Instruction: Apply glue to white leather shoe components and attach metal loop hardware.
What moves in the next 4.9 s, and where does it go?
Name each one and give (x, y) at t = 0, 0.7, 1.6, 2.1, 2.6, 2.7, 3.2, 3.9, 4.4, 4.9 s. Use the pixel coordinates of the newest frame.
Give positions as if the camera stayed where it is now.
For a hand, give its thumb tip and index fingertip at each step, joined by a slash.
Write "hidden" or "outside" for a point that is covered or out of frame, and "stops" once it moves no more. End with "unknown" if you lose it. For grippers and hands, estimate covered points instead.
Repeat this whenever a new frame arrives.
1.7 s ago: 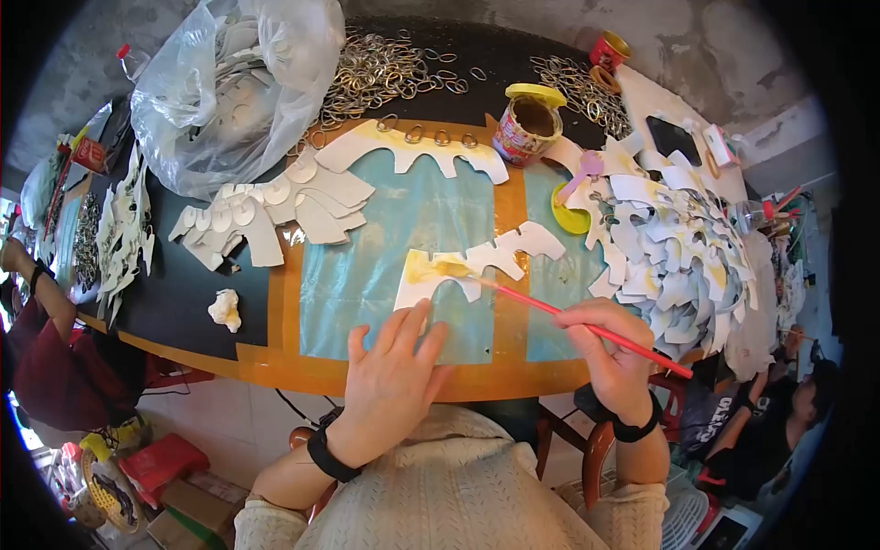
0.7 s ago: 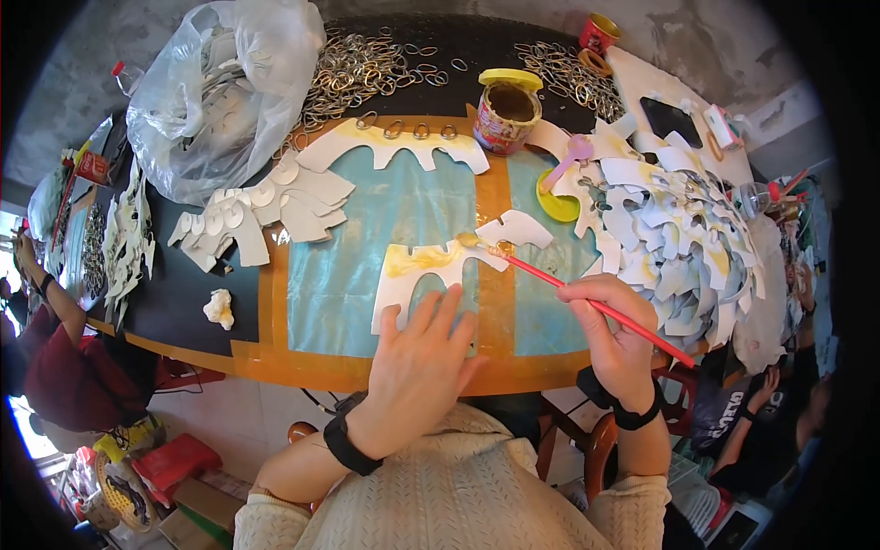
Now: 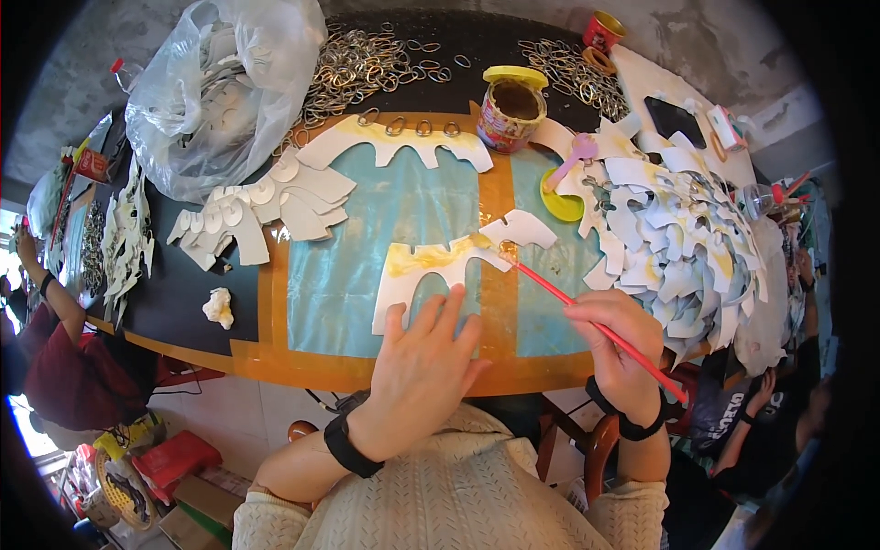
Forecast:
red-handled glue brush: (584, 313) (557, 333) (586, 323) (581, 327) (602, 308) (598, 318) (558, 313) (557, 314) (541, 319) (527, 322)
right hand: (576, 323)/(569, 312) (556, 347)/(546, 333) (571, 334)/(568, 322) (579, 325)/(572, 319) (591, 312)/(584, 303) (593, 318)/(586, 309) (547, 320)/(538, 310) (540, 318)/(533, 307) (521, 329)/(516, 317) (507, 330)/(502, 318)

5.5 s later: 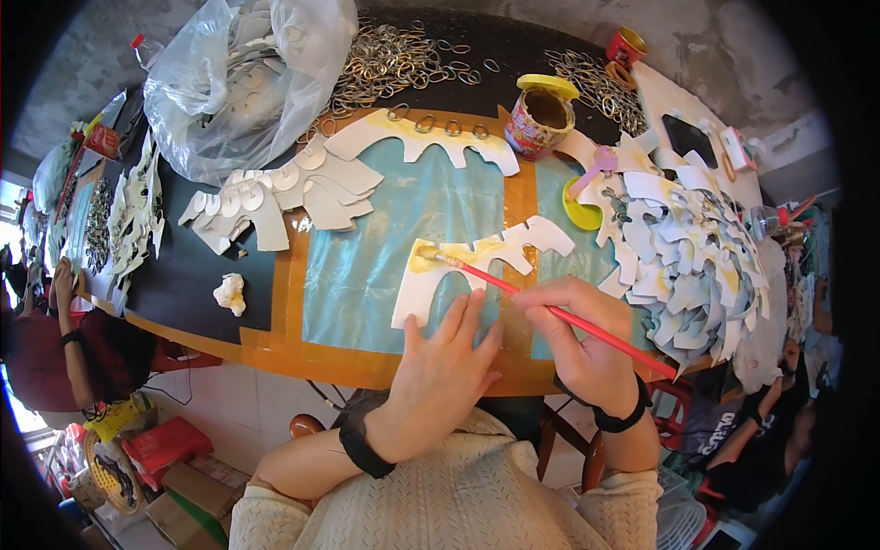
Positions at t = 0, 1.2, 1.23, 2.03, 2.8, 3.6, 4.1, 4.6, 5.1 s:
red-handled glue brush: (549, 307) (578, 326) (583, 327) (584, 328) (582, 335) (616, 323) (591, 325) (606, 328) (635, 316)
right hand: (529, 313)/(523, 300) (555, 333)/(552, 324) (561, 331)/(558, 322) (564, 325)/(559, 318) (566, 334)/(564, 328) (594, 324)/(589, 318) (579, 323)/(575, 314) (587, 335)/(584, 326) (626, 314)/(620, 307)

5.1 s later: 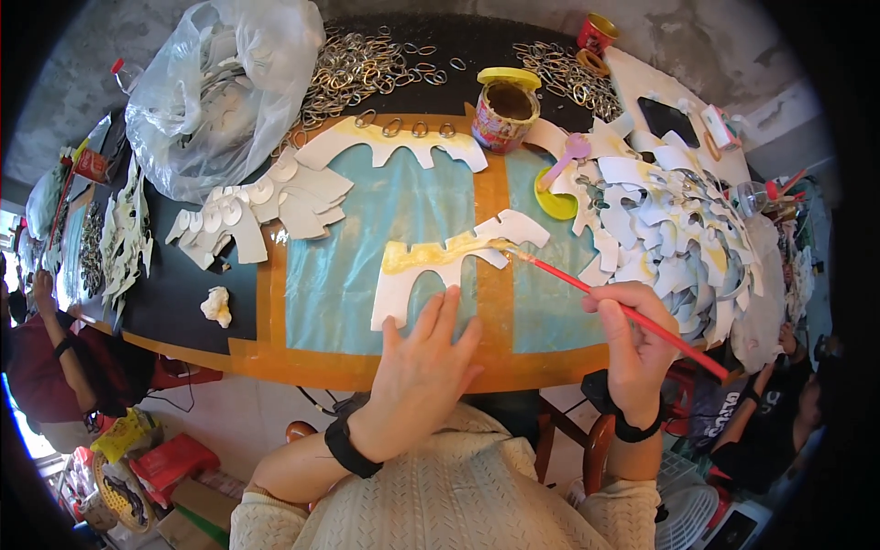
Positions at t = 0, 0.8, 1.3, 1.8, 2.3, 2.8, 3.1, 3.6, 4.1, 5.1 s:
red-handled glue brush: (613, 304) (602, 108) (634, 107) (600, 110) (621, 152) (669, 182) (694, 166) (739, 148) (597, 313) (577, 314)
right hand: (603, 303)/(596, 296) (575, 103)/(567, 99) (610, 100)/(599, 91) (571, 107)/(565, 106) (606, 152)/(597, 139) (667, 206)/(657, 189) (697, 210)/(690, 194) (735, 206)/(737, 187) (609, 340)/(605, 322) (586, 329)/(579, 313)

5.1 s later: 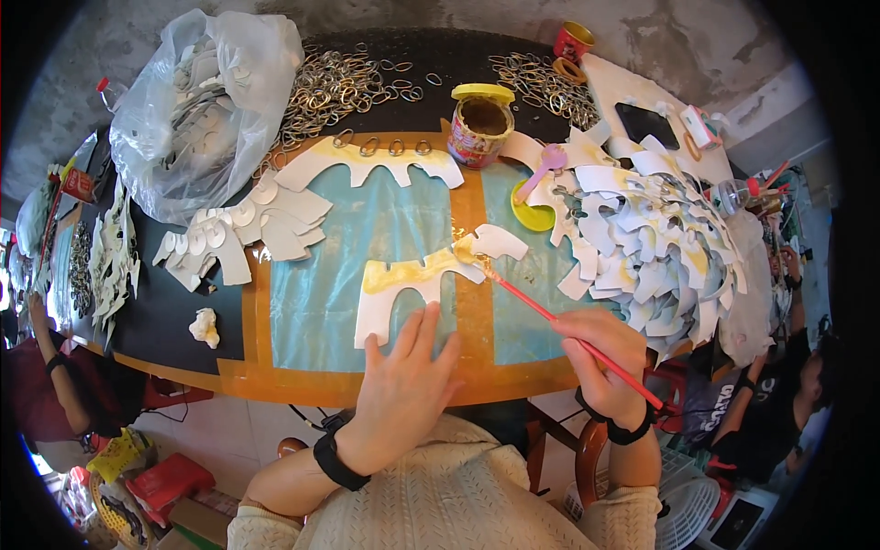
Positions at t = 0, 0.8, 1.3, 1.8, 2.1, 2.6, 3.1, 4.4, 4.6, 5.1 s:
red-handled glue brush: (558, 323) (579, 320) (574, 314) (569, 326) (560, 330) (566, 335) (582, 323) (574, 315) (585, 315) (576, 313)
right hand: (568, 337)/(560, 322) (578, 339)/(572, 324) (579, 327)/(573, 312) (576, 342)/(564, 328) (567, 350)/(551, 338) (571, 350)/(558, 340) (585, 340)/(575, 327) (572, 330)/(562, 319) (585, 329)/(576, 316) (577, 329)/(567, 316)

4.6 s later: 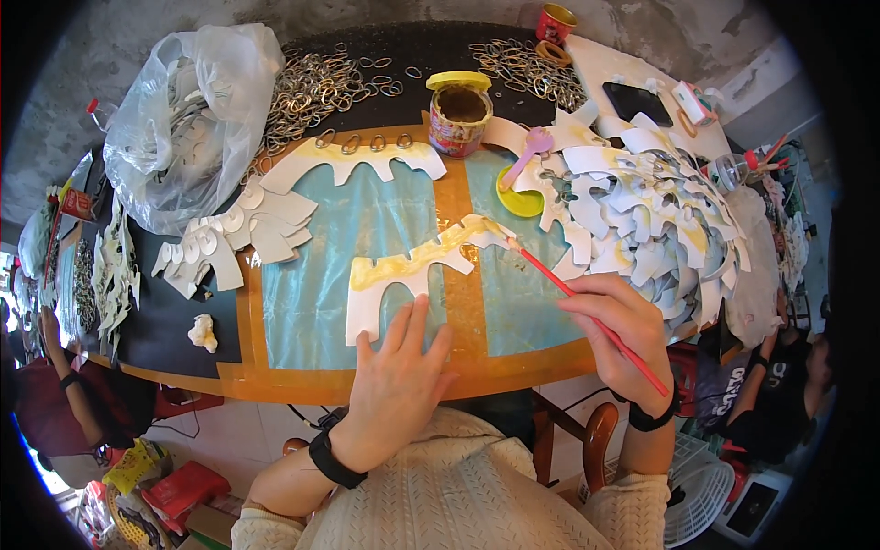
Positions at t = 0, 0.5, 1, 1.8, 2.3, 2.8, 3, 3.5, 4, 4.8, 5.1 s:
red-handled glue brush: (579, 301) (569, 299) (556, 322) (562, 304) (547, 310) (552, 320) (537, 328) (499, 342) (494, 332) (504, 345) (540, 328)
right hand: (580, 316)/(568, 303) (572, 317)/(559, 304) (565, 335)/(552, 323) (559, 319)/(546, 305) (546, 325)/(532, 313) (555, 338)/(541, 323) (543, 345)/(528, 331) (504, 349)/(485, 328) (496, 351)/(486, 338) (491, 358)/(475, 336) (527, 341)/(519, 318)

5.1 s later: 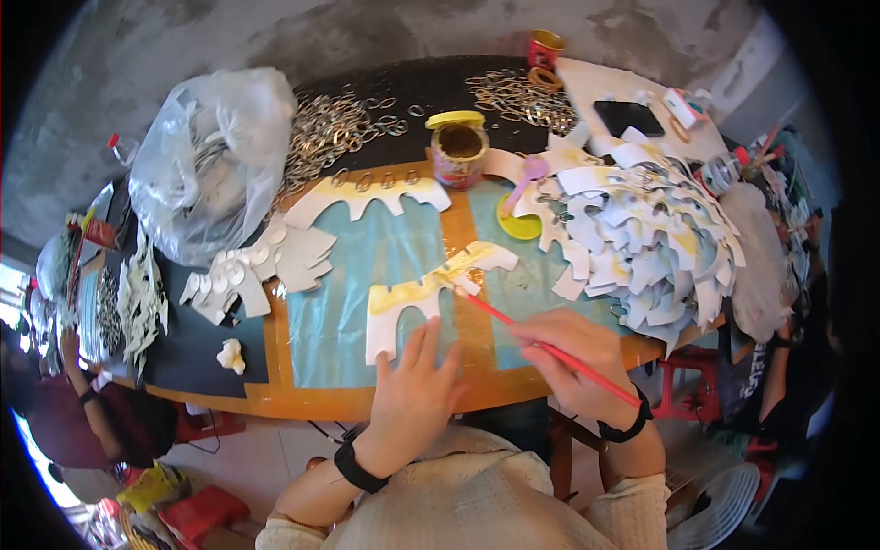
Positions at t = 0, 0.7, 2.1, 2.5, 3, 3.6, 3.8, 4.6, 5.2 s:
red-handled glue brush: (536, 340) (523, 333) (574, 313) (576, 316) (577, 309) (573, 317) (581, 306) (556, 316) (529, 329)
right hand: (526, 352)/(516, 331) (519, 340)/(508, 328) (559, 328)/(550, 320) (569, 317)/(561, 311) (570, 310)/(561, 302) (564, 317)/(555, 311) (569, 308)/(560, 301) (548, 319)/(537, 311) (520, 337)/(511, 327)

